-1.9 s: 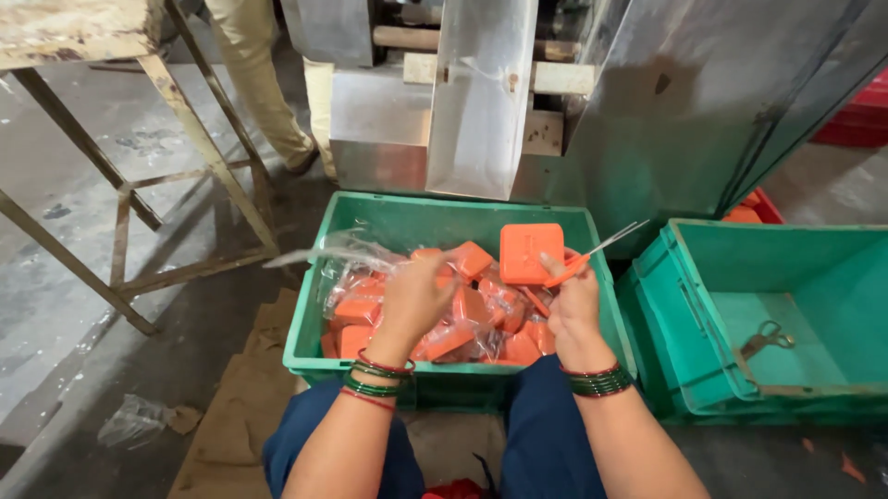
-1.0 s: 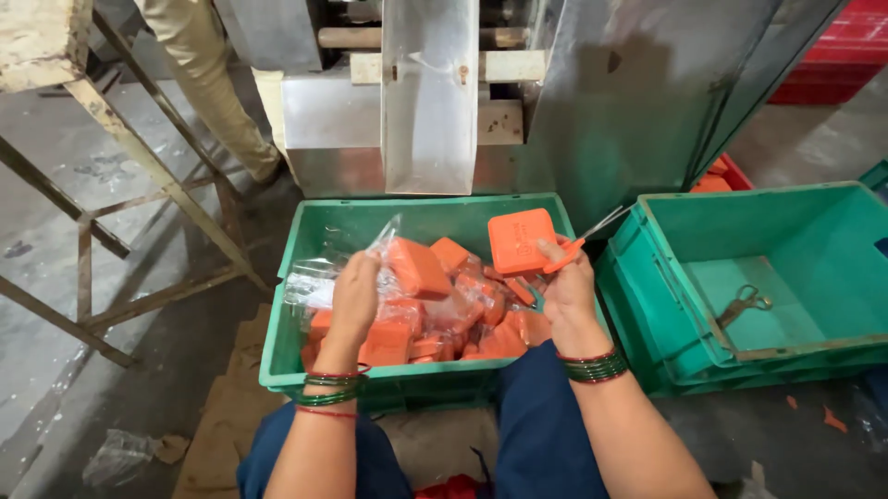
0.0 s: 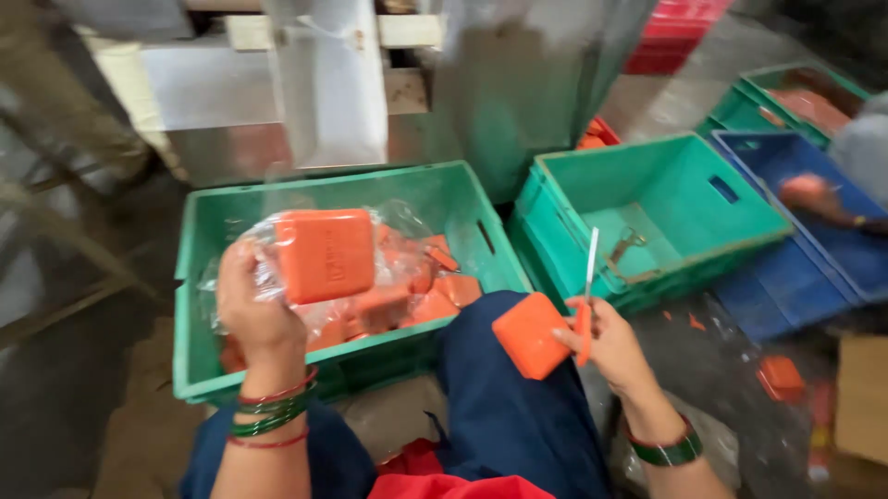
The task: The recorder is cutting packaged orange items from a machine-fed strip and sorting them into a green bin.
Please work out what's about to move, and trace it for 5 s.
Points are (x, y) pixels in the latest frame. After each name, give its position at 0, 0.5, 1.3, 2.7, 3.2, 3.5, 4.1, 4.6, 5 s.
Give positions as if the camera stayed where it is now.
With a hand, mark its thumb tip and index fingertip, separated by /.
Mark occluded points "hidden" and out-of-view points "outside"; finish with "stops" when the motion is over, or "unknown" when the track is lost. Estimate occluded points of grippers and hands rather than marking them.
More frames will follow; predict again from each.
orange-handled scissors: (587, 301) (546, 308) (421, 260) (396, 311) (423, 244) (426, 231) (468, 221) (468, 217) (412, 238)
orange square soap bar: (326, 255) (340, 262) (346, 268) (305, 362) (331, 336) (353, 277) (359, 278) (248, 230) (344, 255)
long clear plastic wrapper: (284, 249) (298, 254) (313, 263) (313, 311) (339, 291) (356, 235) (389, 234) (353, 227) (360, 315)
left hand: (248, 252)/(265, 240) (277, 249)/(298, 258) (297, 301)/(278, 303) (320, 337)/(323, 294) (340, 335)/(341, 292) (327, 267)/(358, 279) (333, 283)/(342, 290) (210, 251)/(221, 226) (289, 254)/(304, 232)
right hand: (559, 335)/(568, 304) (521, 328)/(513, 305) (383, 261)/(390, 250) (366, 341)/(372, 311) (378, 274)/(389, 254) (386, 244)/(395, 236) (433, 229)/(443, 224) (434, 231)/(444, 220) (380, 265)/(385, 243)

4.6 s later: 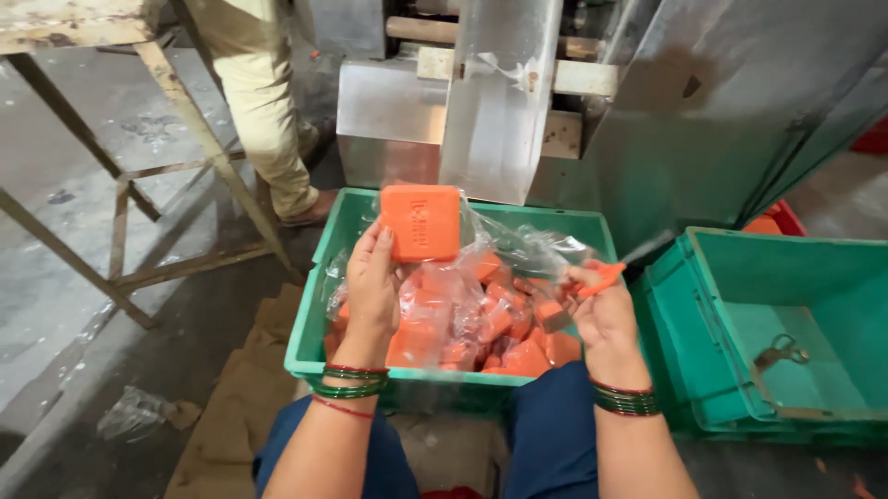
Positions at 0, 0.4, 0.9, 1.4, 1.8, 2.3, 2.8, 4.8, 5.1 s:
orange-handled scissors: (619, 266) (560, 271) (555, 271) (748, 303) (744, 280) (558, 279) (477, 284) hidden hidden
orange square soap bar: (420, 223) (491, 268) (485, 301) (407, 271) (397, 270) (468, 271) (473, 301) hidden (514, 353)
long clear plastic wrapper: (513, 247) (493, 330) (500, 374) (577, 291) (591, 281) (561, 264) stops
left hand: (389, 233)/(400, 214) (447, 253)/(461, 237) (487, 290)/(492, 297) (410, 268)/(371, 236) (398, 265)/(364, 234) (452, 267)/(456, 242) (486, 283)/(473, 287) unknown
right hand: (578, 270)/(590, 262) (522, 288)/(530, 268) (516, 294)/(526, 275) (699, 264)/(727, 279) (689, 271)/(726, 271) (533, 288)/(565, 262) (485, 319)/(495, 275) outside outside/(693, 463)

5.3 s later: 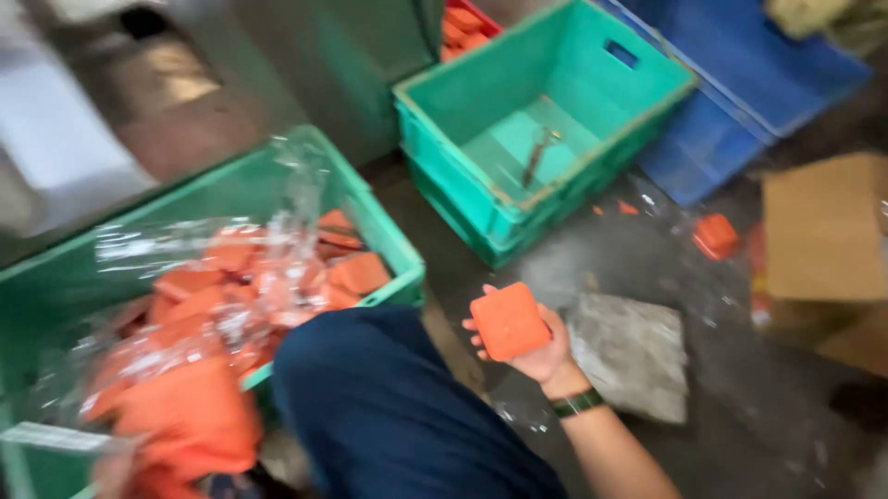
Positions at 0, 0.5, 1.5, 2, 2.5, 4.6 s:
orange-handled scissors: (118, 450) (266, 420) (308, 410) (336, 394) (309, 372) hidden
orange square soap bar: (509, 322) (461, 343) (388, 373) (350, 423) (400, 382) (634, 375)
orange square soap bar: (191, 416) (301, 394) (334, 385) (362, 374) (434, 367) (642, 367)
left hand: (203, 398)/(237, 383) (252, 415)/(272, 403) (290, 413)/(313, 400) (330, 395)/(348, 394) (321, 362)/(340, 344) unknown
right hand: (544, 304)/(487, 287) (470, 321)/(457, 315) (416, 334)/(394, 324) (371, 388)/(373, 331) (448, 347)/(414, 339) (619, 299)/(638, 290)

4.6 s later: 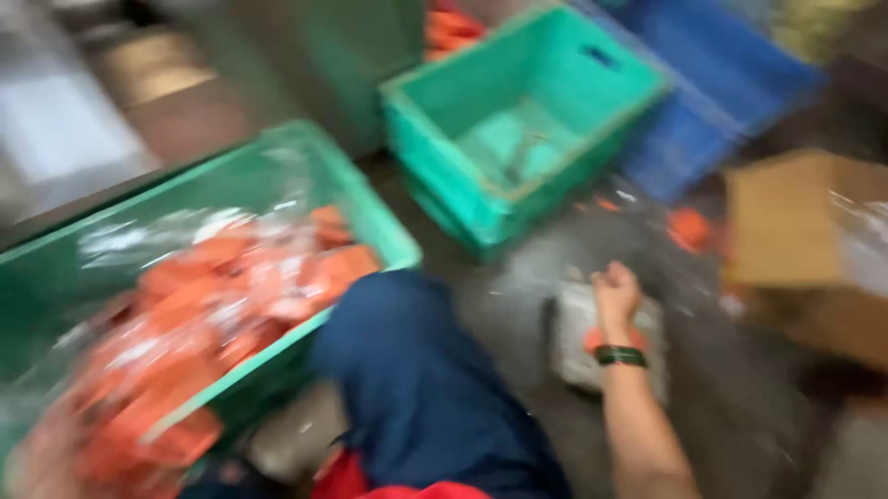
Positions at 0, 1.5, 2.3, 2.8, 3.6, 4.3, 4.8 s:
orange-handled scissors: hidden (209, 134) (201, 188) (198, 218) (200, 312) (211, 300) (221, 282)
plastic-wrapped orange soap pack: hidden (242, 283) (153, 263) outside outside (28, 322) (68, 327)
right hand: (589, 273)/(606, 263) (200, 184)/(189, 169) (167, 257)/(161, 224) (217, 255)/(208, 268) (221, 323)/(226, 351) (234, 321)/(245, 337) (247, 307)/(250, 324)

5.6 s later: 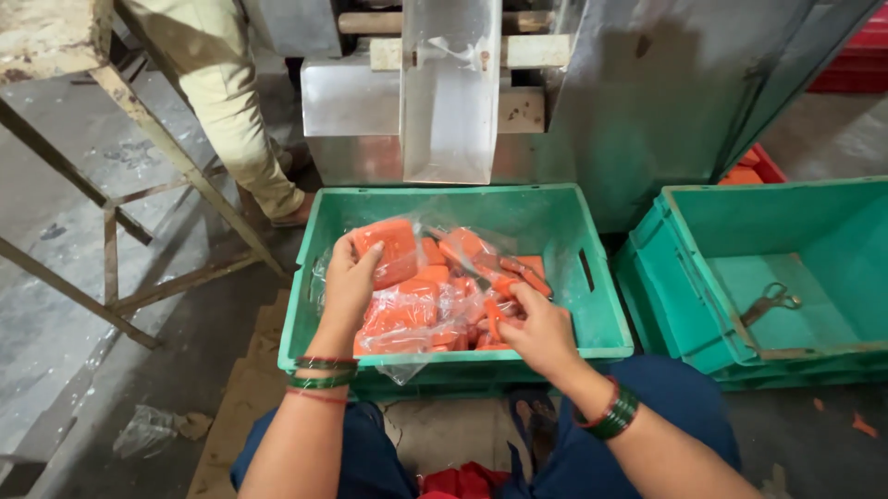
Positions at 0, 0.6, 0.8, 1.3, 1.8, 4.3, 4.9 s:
orange-handled scissors: (495, 291) (528, 257) (535, 248) (570, 260) (692, 354) hidden hidden
dark metal scissors with brass handles: (764, 304) (764, 304) (764, 304) (764, 304) (764, 304) (767, 362) (753, 368)
left hand: (380, 246)/(374, 232) (475, 308)/(459, 282) (487, 292)/(487, 287) (514, 331)/(470, 232) (453, 273)/(442, 244) unknown
right hand: (502, 319)/(506, 296) (511, 280)/(526, 262) (516, 276)/(539, 247) (533, 309)/(540, 274) (653, 367)/(642, 357) (754, 335)/(759, 345) (722, 385)/(748, 376)

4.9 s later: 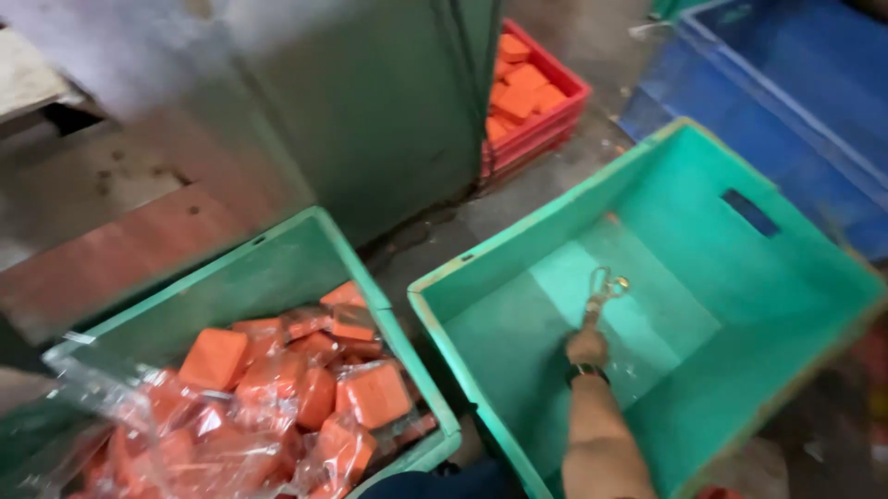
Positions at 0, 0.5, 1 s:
dark metal scissors with brass handles: (597, 302) (570, 331) (485, 309)
right hand: (576, 328)/(598, 305) (593, 291)/(604, 277) (495, 275)/(504, 281)

